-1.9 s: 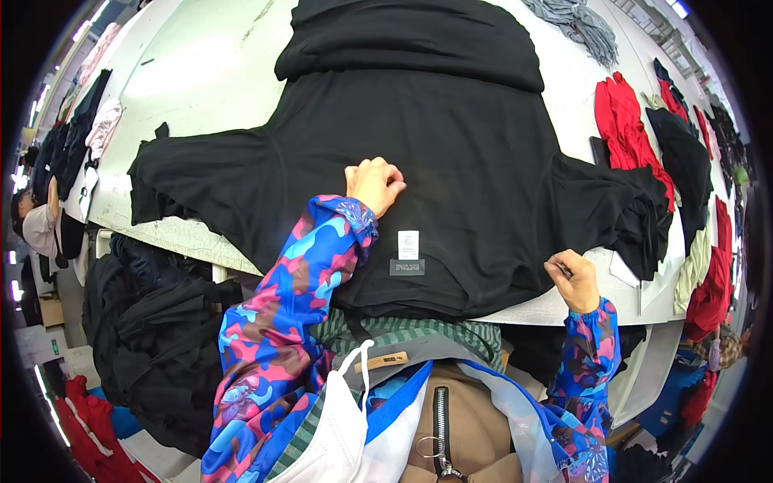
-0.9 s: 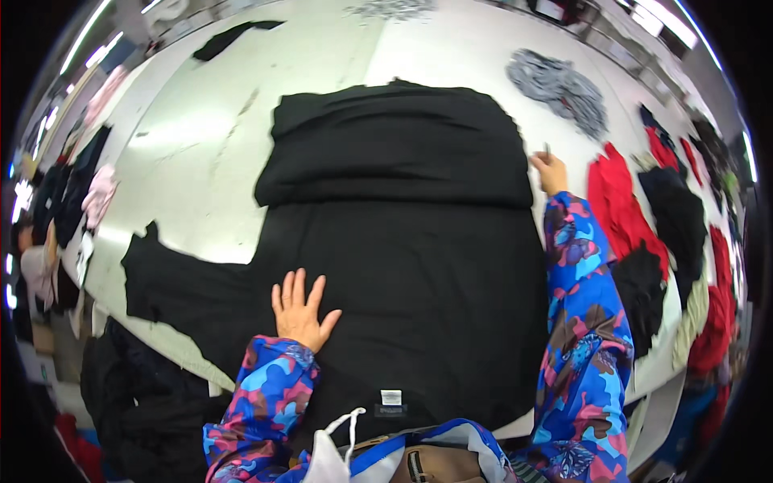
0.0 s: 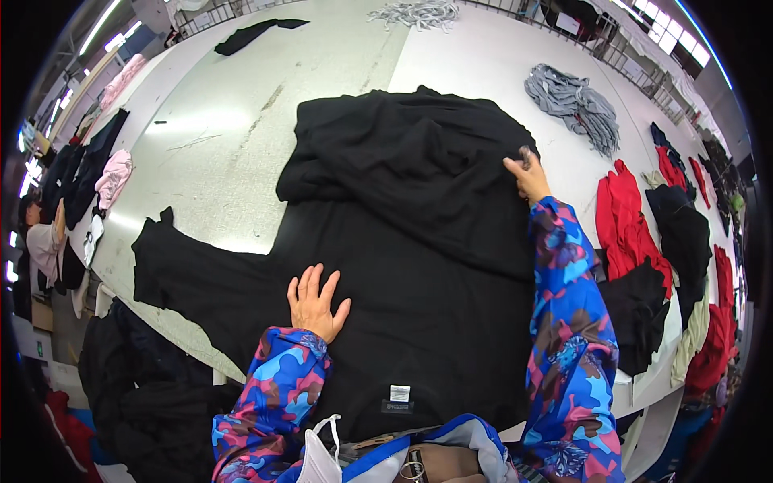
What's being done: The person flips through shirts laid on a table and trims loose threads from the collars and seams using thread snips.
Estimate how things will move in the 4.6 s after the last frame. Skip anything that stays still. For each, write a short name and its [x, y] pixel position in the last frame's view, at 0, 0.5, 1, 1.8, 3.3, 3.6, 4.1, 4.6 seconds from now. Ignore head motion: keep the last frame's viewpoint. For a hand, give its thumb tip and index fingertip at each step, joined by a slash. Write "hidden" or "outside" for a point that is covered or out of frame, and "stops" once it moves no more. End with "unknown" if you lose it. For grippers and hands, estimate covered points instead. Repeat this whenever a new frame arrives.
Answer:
thread snips: [527, 157] [519, 394] [532, 392] [517, 309] [570, 255] [555, 274] [449, 341] [494, 343]
black long-sleeved shirt: [417, 175] [422, 291] [408, 304] [412, 276] [406, 288] [407, 294] [362, 296] [397, 271]
left hand: [344, 302]/[336, 274] [285, 296]/[314, 277] [324, 361]/[319, 364] [370, 289]/[369, 273] [251, 362]/[245, 362] [273, 370]/[270, 363] [120, 279]/[122, 277] [346, 215]/[323, 214]
right hand: [507, 161]/[515, 160] [505, 417]/[510, 407] [516, 404]/[522, 397] [498, 318]/[504, 316] [556, 254]/[562, 236] [534, 283]/[540, 284] [437, 352]/[440, 334] [477, 348]/[478, 345]

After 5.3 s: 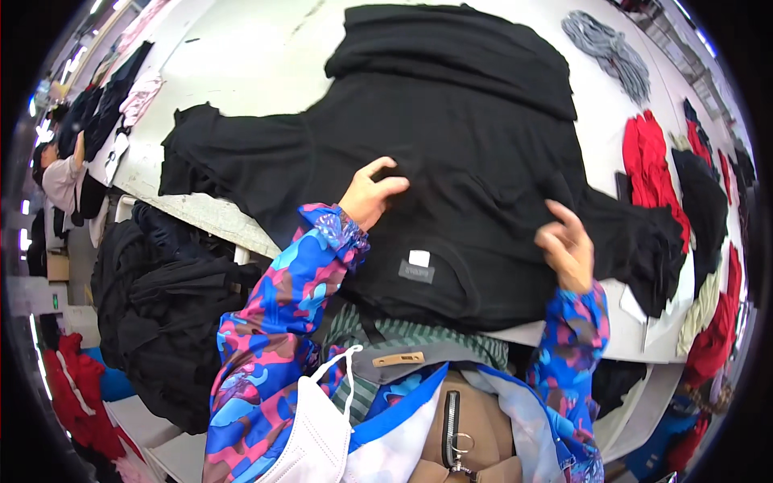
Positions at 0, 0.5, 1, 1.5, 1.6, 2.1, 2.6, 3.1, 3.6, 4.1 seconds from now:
thread snips: [560, 229] [545, 276] [530, 313] [563, 311] [539, 312] [439, 303] [478, 219] [523, 333] [509, 257] [498, 315]
black long-sleeved shirt: [444, 175] [462, 178] [440, 187] [445, 188] [446, 188] [445, 189] [440, 186] [431, 187] [442, 181] [443, 183]
left hand: [403, 183]/[402, 168] [352, 258]/[360, 250] [353, 289]/[353, 278] [366, 314]/[364, 302] [377, 311]/[375, 298] [390, 314]/[393, 297] [399, 306]/[396, 287] [332, 259]/[327, 253] [335, 308]/[328, 306] [424, 268]/[436, 265]
right hand: [544, 236]/[549, 204] [721, 312]/[730, 302] [516, 320]/[518, 305] [551, 313]/[550, 307] [534, 315]/[532, 308] [446, 305]/[447, 297] [472, 227]/[474, 223] [511, 354]/[516, 348] [490, 269]/[497, 242] [482, 326]/[484, 317]

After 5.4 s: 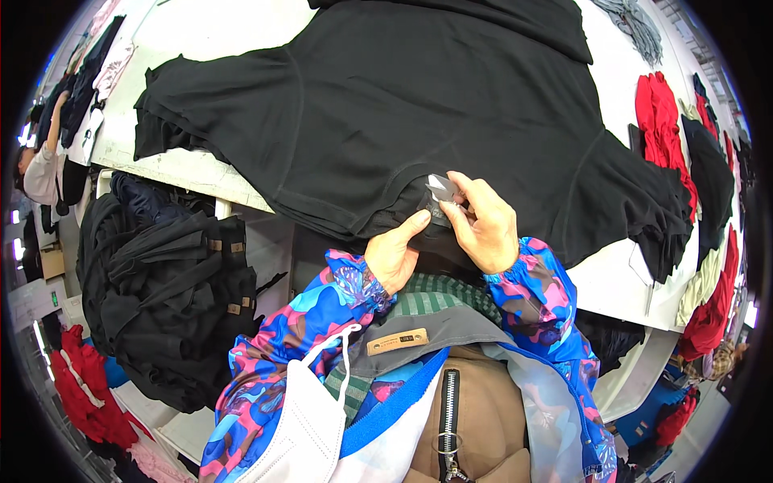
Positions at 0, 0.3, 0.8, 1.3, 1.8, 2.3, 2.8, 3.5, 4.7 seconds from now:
thread snips: [446, 191] [445, 189] [448, 204] [445, 208] [439, 202] [456, 186] [479, 204] [475, 221] [631, 178]
left hand: [425, 214]/[434, 204] [422, 212]/[431, 199] [425, 219]/[435, 205] [424, 219]/[434, 206] [424, 219]/[433, 208] [424, 219]/[433, 209] [426, 221]/[436, 210] [426, 255]/[433, 258] [416, 255]/[441, 212]
right hand: [447, 207]/[453, 178] [450, 198]/[454, 171] [450, 217]/[444, 191] [450, 218]/[441, 191] [444, 209]/[437, 193] [442, 200]/[442, 187] [463, 219]/[467, 207] [469, 235]/[474, 220] [631, 188]/[627, 188]

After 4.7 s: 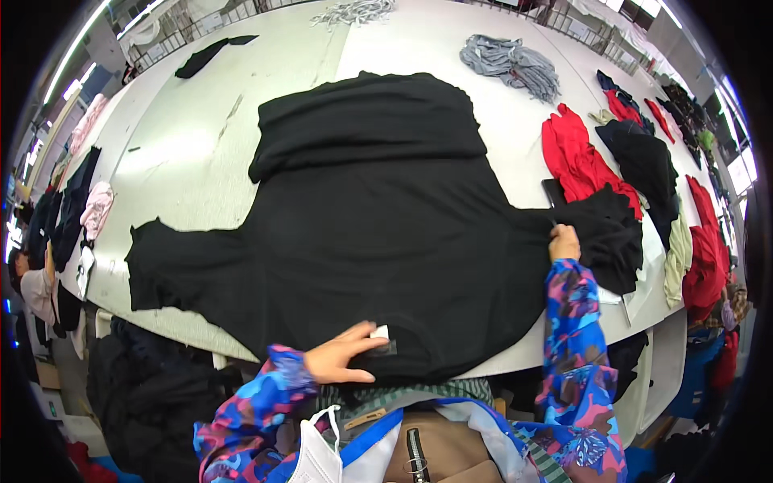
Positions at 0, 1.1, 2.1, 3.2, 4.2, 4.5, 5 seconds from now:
thread snips: [554, 226] [490, 123] [542, 264] [464, 243] [395, 292] stops
black long-sleeved shirt: [368, 121] [368, 137] [379, 235] [380, 241] [373, 238] stops
left hand: [370, 377]/[382, 340] [298, 262]/[290, 247] [272, 274]/[287, 262] [363, 268]/[362, 254] [370, 283]/[362, 277] stops
right hand: [559, 234]/[554, 236] [474, 127]/[475, 131] [527, 279]/[531, 274] [448, 253]/[454, 253] [408, 304]/[401, 278] stops

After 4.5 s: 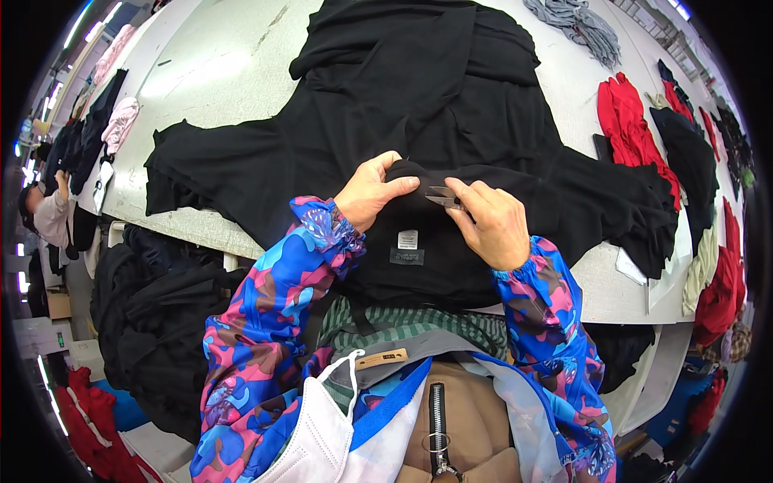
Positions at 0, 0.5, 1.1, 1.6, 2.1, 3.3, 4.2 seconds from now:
thread snips: [442, 196] [442, 197] [442, 197] [445, 198] [441, 202] [434, 213] [492, 232]
black long-sleeved shirt: [420, 151] [418, 144] [419, 144] [422, 146] [422, 149] [419, 153] [421, 169]
left hand: [420, 181]/[412, 175] [420, 182]/[412, 176] [420, 185]/[411, 179] [423, 192]/[416, 179] [426, 195]/[415, 182] [418, 198]/[411, 187] [406, 287]/[412, 277]
right hand: [454, 212]/[452, 182] [455, 212]/[453, 182] [450, 213]/[452, 183] [445, 214]/[450, 187] [441, 218]/[446, 190] [440, 228]/[443, 201] [491, 248]/[491, 234]

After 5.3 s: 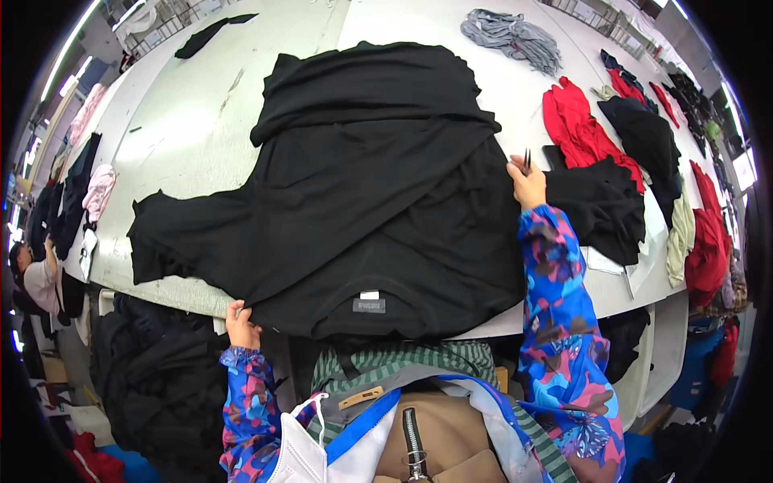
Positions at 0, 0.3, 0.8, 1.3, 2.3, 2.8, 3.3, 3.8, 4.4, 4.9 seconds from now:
thread snips: [527, 162] [504, 120] [409, 262] [437, 252] [486, 229] hidden hidden hidden hidden [455, 300]
black long-sleeved shirt: [380, 211] [374, 211] [349, 214] [376, 211] [377, 214] [370, 214] [367, 222] [373, 214] [387, 215] [378, 216]
left hand: [249, 308]/[241, 302] [249, 318]/[240, 310] [376, 293]/[375, 261] [203, 173]/[198, 160] [387, 228]/[384, 223] [311, 324]/[305, 303] [298, 319]/[299, 311] [345, 343]/[342, 313] [377, 367]/[382, 330] [368, 353]/[364, 324]
right hand: [508, 164]/[512, 158] [492, 122]/[501, 110] [394, 285]/[397, 280] [439, 258]/[440, 244] [465, 236]/[466, 208] [647, 222]/[648, 209] [517, 301]/[515, 296] [516, 274]/[515, 255] [518, 165]/[526, 153] [443, 308]/[443, 299]

